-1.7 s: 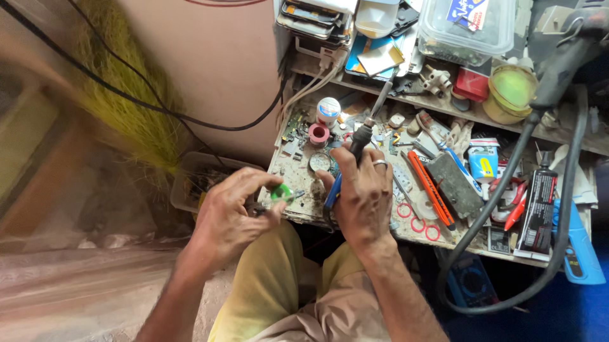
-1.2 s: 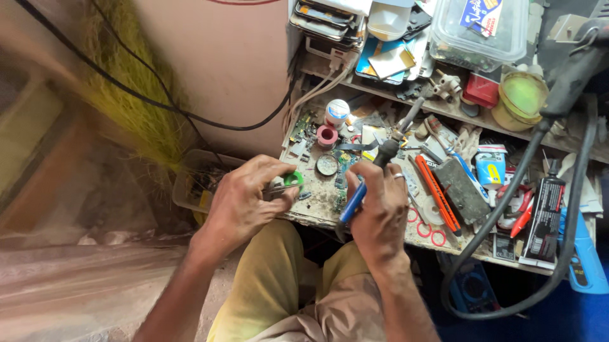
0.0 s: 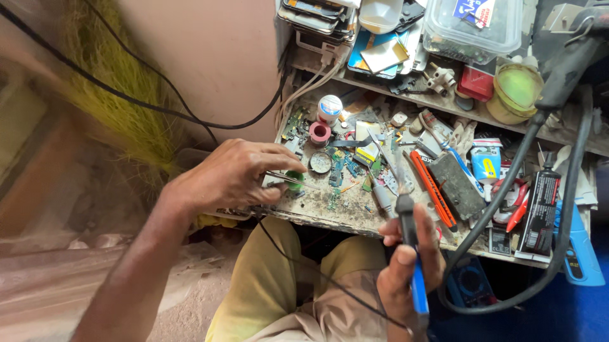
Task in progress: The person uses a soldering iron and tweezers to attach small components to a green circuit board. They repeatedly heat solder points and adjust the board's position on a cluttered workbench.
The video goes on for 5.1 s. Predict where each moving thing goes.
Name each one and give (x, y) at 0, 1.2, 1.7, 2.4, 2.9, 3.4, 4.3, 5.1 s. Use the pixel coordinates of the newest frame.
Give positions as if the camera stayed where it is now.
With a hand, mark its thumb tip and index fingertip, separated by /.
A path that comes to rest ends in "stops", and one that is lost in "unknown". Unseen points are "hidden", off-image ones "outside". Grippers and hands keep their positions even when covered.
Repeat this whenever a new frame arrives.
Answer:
blue-handled soldering iron: (407, 220) (344, 240) (340, 237) (385, 256) (401, 261) (395, 258) (387, 257) (387, 258)
metal tweezers: (280, 177) (232, 176) (221, 208) (229, 203) (302, 210) (310, 212) (315, 215) (315, 216)
left hand: (279, 192)/(303, 169) (245, 176)/(264, 169) (217, 204)/(258, 198) (225, 201)/(257, 194) (324, 213)/(323, 203) (326, 213)/(325, 203) (329, 217)/(327, 206) (330, 217)/(326, 205)
right hand: (407, 249)/(423, 204) (334, 238)/(342, 228) (330, 240)/(338, 228) (381, 260)/(390, 248) (401, 267)/(406, 252) (395, 265)/(400, 250) (383, 263)/(390, 251) (382, 265)/(390, 253)

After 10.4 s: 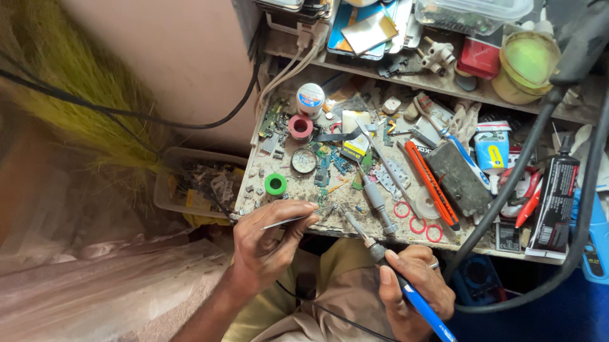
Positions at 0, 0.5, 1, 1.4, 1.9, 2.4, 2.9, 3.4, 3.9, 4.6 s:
metal tweezers: (294, 219) (294, 218) (294, 219) (294, 219) (294, 219) (294, 219) (294, 220) (286, 214) (272, 172) (274, 172)
left hand: (314, 216)/(308, 208) (314, 216)/(309, 208) (313, 217)/(309, 208) (314, 217)/(310, 208) (314, 217)/(308, 209) (314, 218)/(308, 209) (314, 217)/(309, 209) (308, 214)/(302, 202) (294, 170)/(282, 156) (293, 172)/(283, 158)

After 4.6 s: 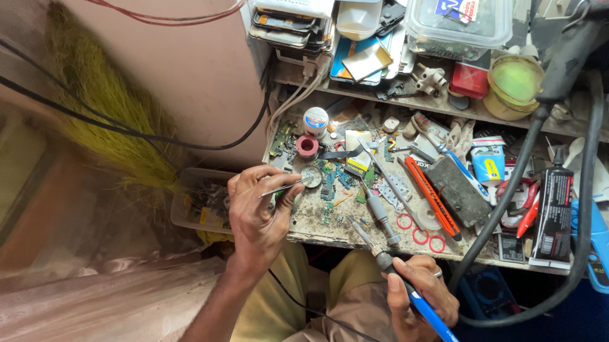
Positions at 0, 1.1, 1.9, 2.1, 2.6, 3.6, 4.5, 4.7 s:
metal tweezers: (285, 187) (285, 187) (285, 186) (286, 186) (304, 247) (309, 246) stops
left hand: (303, 187)/(294, 175) (302, 188)/(292, 175) (302, 187)/(293, 175) (302, 188)/(294, 175) (326, 236)/(319, 229) stops

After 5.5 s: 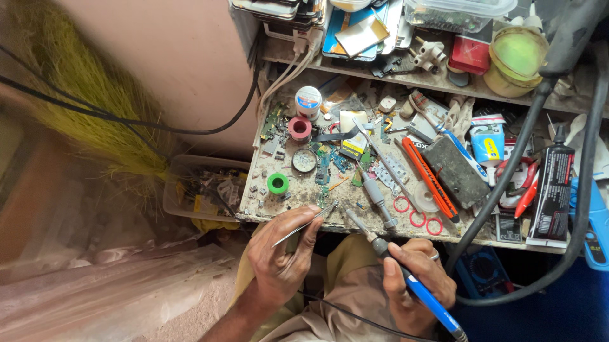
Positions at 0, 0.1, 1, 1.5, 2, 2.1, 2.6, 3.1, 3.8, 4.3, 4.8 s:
blue-handled soldering iron: (389, 256) (391, 256) (335, 235) (338, 235) (385, 258) stops
metal tweezers: (301, 227) (299, 227) (235, 240) (236, 240) (293, 226) (296, 225) stops
left hand: (319, 221)/(310, 213) (318, 222)/(308, 213) (255, 236)/(241, 225) (256, 234)/(244, 225) (312, 220)/(302, 212) (315, 219)/(306, 211) stops
right hand: (386, 257)/(394, 244) (389, 257)/(396, 243) (327, 231)/(336, 217) (331, 233)/(342, 220) (388, 260)/(393, 247) (386, 259)/(391, 247) (382, 257)/(389, 244) (381, 258)/(388, 245) (380, 256)/(387, 247) (377, 260)/(384, 251) (378, 261)/(384, 250)

